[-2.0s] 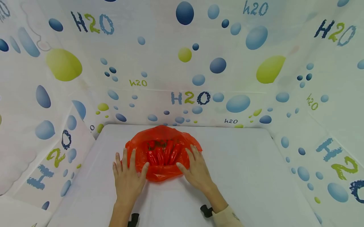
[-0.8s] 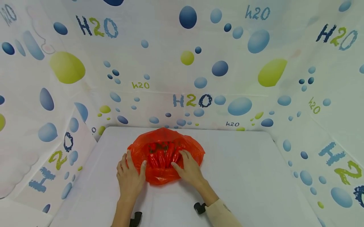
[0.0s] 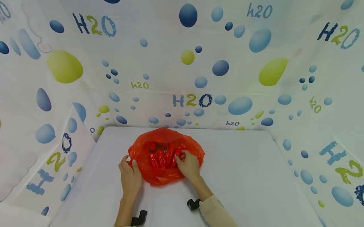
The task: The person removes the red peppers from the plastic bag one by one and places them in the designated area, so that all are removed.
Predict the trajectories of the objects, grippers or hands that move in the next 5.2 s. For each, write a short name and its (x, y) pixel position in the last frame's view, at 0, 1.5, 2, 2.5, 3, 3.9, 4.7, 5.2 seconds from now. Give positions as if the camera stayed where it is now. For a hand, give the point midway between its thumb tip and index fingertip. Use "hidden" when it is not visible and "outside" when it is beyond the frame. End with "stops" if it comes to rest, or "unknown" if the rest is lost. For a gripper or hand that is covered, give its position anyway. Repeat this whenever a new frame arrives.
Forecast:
red pepper: (178, 154) (178, 154) (179, 153) (180, 151) (184, 153) (196, 153) (207, 152) (213, 151)
left hand: (126, 158) (131, 164) stops
right hand: (174, 154) (173, 161) (174, 158) (176, 155) (181, 154) (192, 151) (203, 151) (210, 150)

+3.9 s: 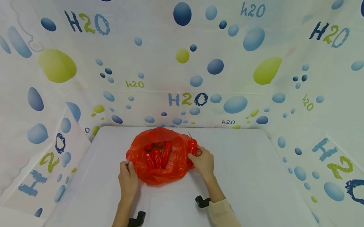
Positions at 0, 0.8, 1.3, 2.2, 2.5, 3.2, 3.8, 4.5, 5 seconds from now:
red pepper: (192, 151) (202, 150) (208, 149) (213, 148) stops
right hand: (188, 150) (199, 149) (206, 148) (210, 148) (210, 148) (212, 147) (208, 140) (192, 143) (183, 146)

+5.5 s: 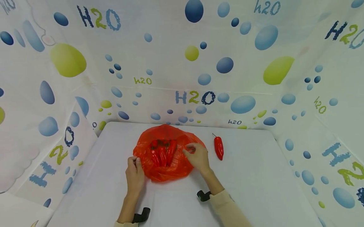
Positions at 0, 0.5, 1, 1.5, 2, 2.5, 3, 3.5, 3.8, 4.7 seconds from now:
red pepper: (171, 152) (171, 152) (171, 152) (172, 151) (173, 150) (172, 150) (173, 151) (174, 150) (176, 150) (182, 149)
right hand: (180, 148) (173, 152) (170, 152) (168, 154) (168, 154) (168, 154) (169, 154) (171, 155) (173, 155) (179, 154)

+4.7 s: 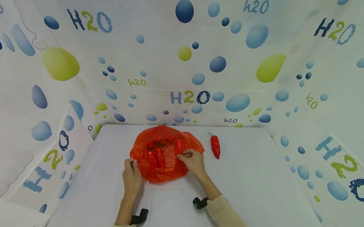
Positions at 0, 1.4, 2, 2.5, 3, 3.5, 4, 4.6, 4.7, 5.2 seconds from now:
red pepper: (179, 149) (196, 145) (200, 145) (205, 146) (206, 146) (207, 146) (209, 147) stops
right hand: (175, 154) (192, 149) (196, 150) (200, 150) (203, 149) (204, 149) (205, 150) (208, 150) (209, 150) (213, 149)

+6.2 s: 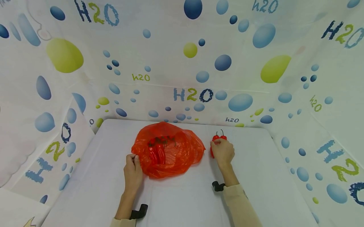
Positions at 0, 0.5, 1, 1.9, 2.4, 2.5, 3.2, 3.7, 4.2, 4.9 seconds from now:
right hand: (209, 142) (202, 140) (192, 143) (179, 148) (173, 152) (171, 153) (165, 156) (162, 159) (159, 161) (160, 161)

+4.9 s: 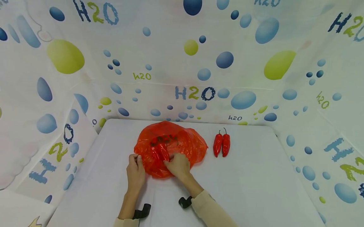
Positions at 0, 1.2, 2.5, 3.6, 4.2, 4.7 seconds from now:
red pepper: (164, 153) (165, 151) (171, 148) (183, 142) (187, 142) (190, 141)
right hand: (162, 160) (165, 159) (170, 156) (180, 150) (184, 149) (188, 149)

